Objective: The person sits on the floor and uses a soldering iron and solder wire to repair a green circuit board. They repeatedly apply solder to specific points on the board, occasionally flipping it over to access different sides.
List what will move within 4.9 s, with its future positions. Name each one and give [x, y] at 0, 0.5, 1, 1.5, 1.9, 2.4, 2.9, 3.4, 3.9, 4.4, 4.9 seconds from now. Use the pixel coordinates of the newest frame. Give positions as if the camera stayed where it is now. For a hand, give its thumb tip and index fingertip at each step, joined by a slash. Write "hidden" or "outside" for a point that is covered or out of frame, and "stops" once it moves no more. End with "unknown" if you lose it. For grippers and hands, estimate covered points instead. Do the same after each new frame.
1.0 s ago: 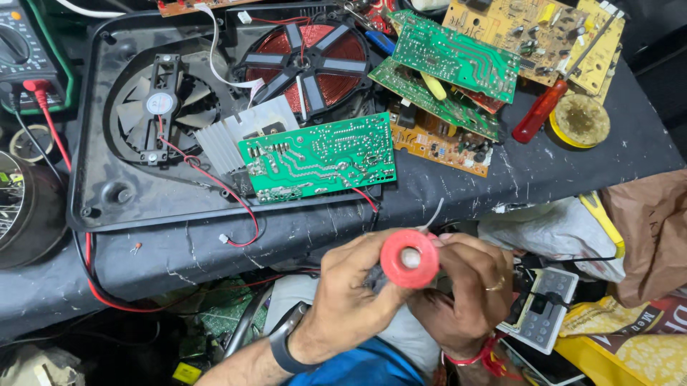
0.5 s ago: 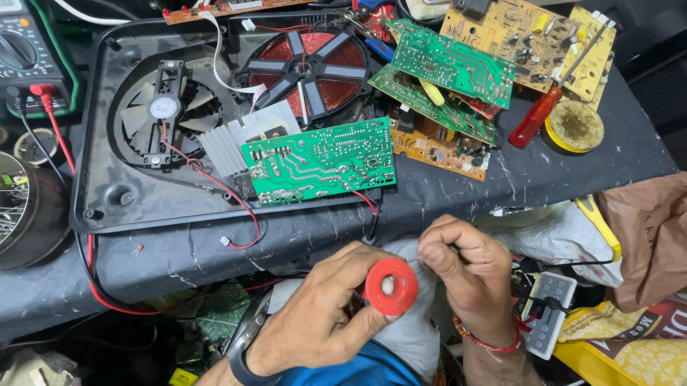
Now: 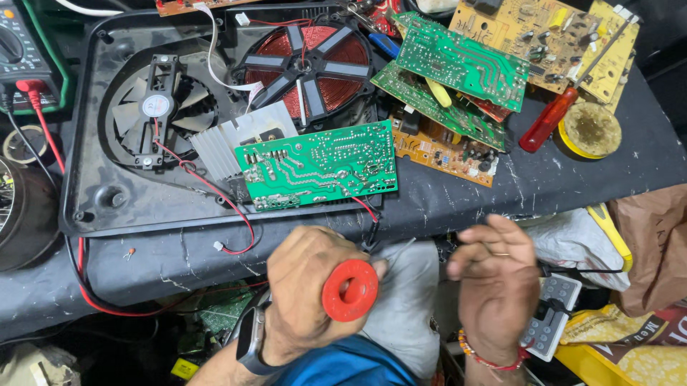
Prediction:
red solder wire spool: [350, 289] [375, 238] [382, 238] [386, 232] [389, 232] [391, 231] [391, 226] [382, 285] [443, 331] [430, 325] [408, 312]
yellow soldering iron: [605, 225] [605, 225] [663, 296] [514, 209] [461, 179] [451, 180] [416, 163] [621, 222] outside [681, 307] outside
left hand: [388, 266]/[360, 260] [378, 208]/[369, 205] [379, 215]/[373, 201] [381, 211]/[373, 198] [383, 219]/[375, 197] [382, 210]/[375, 200] [383, 206]/[374, 192] [386, 259]/[381, 237] [452, 344]/[431, 302] [442, 338]/[429, 303] [430, 325]/[419, 285]
right hand: [532, 277]/[495, 234] [629, 239]/[606, 229] outside/[658, 298] [593, 261]/[585, 247] [560, 240]/[550, 222] [568, 236]/[572, 221] [576, 220]/[569, 214] outside/[664, 251] outside/[682, 327] outside/[684, 320] [669, 272]/[662, 268]

